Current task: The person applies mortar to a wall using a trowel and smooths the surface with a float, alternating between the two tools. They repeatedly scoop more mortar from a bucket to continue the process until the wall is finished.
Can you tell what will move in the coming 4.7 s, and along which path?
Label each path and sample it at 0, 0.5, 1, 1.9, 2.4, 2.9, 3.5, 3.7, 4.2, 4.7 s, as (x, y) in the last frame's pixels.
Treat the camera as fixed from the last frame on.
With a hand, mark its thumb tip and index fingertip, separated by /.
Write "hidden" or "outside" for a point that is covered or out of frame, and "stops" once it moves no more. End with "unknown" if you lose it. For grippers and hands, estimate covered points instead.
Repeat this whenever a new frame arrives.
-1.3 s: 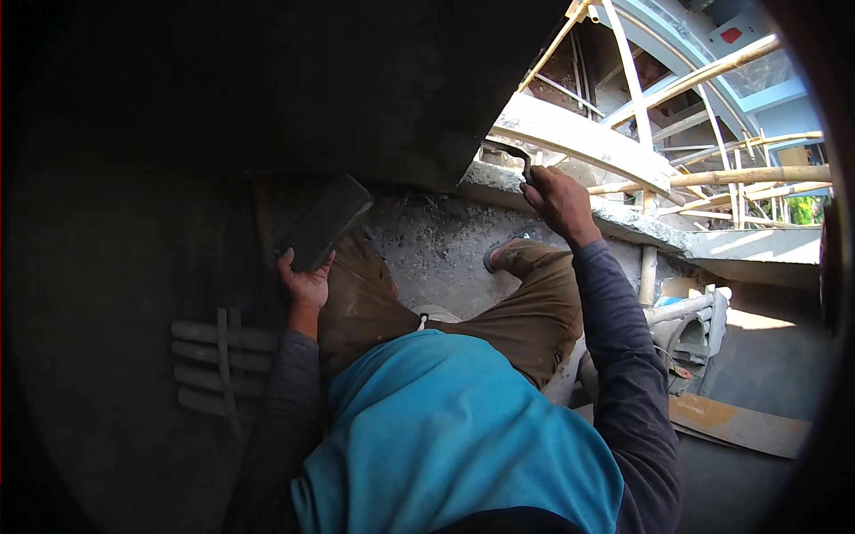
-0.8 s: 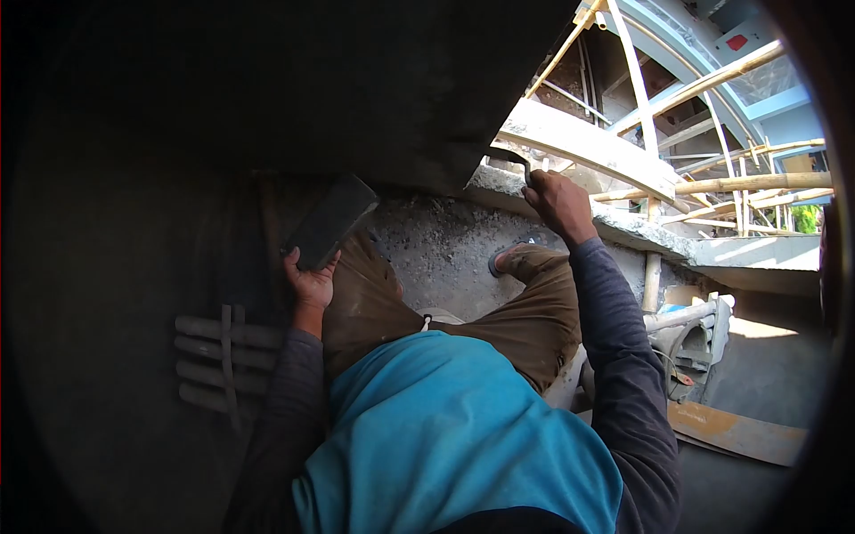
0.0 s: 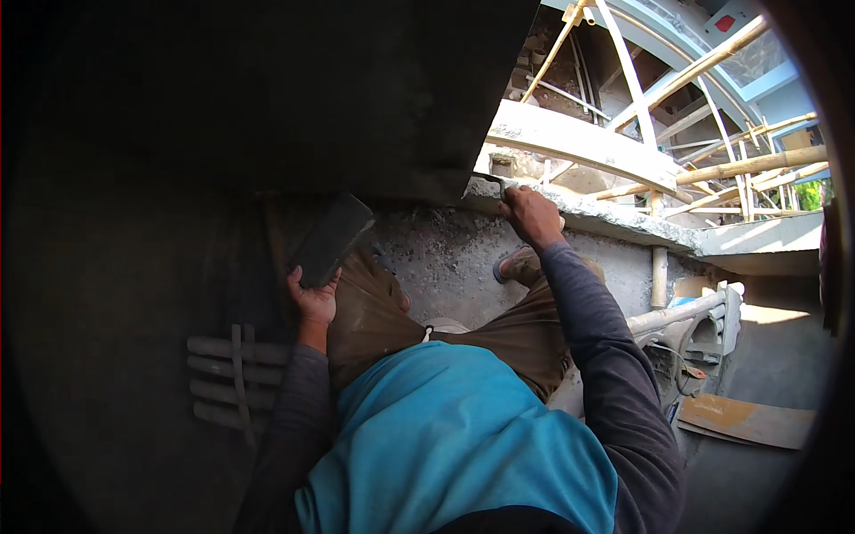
pointed trowel with wooden handle: (497, 184) (499, 188) (532, 201) (490, 227) (529, 207) (545, 201) (565, 188) (541, 216) (682, 341) (693, 373)
dark rectangular sponge float: (331, 240) (333, 239) (333, 240) (329, 240) (329, 240) (333, 240) (332, 241) (334, 238) (340, 240) (433, 240)
left hand: (294, 263)/(308, 249) (297, 262)/(308, 248) (298, 259)/(310, 245) (300, 257)/(308, 243) (300, 256)/(310, 245) (302, 256)/(310, 243) (300, 257)/(309, 244) (301, 257)/(311, 243) (306, 254)/(317, 240) (380, 241)/(395, 225)
right hand: (503, 202)/(512, 197) (504, 204)/(512, 201) (534, 212)/(517, 218) (489, 220)/(474, 230) (522, 211)/(498, 224) (529, 204)/(504, 221) (545, 186)/(514, 208) (535, 209)/(511, 226) (680, 347)/(668, 347) (705, 375)/(712, 376)

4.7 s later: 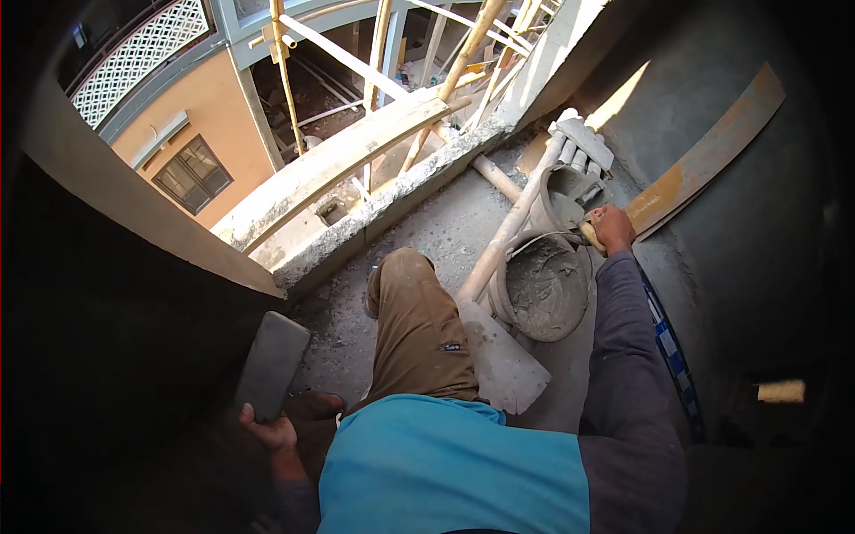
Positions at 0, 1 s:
dark rectangular sponge float: (271, 366) (539, 230)
left hand: (240, 403)/(243, 379) (403, 316)/(429, 325)
right hand: (591, 217)/(599, 208) (538, 240)/(540, 196)

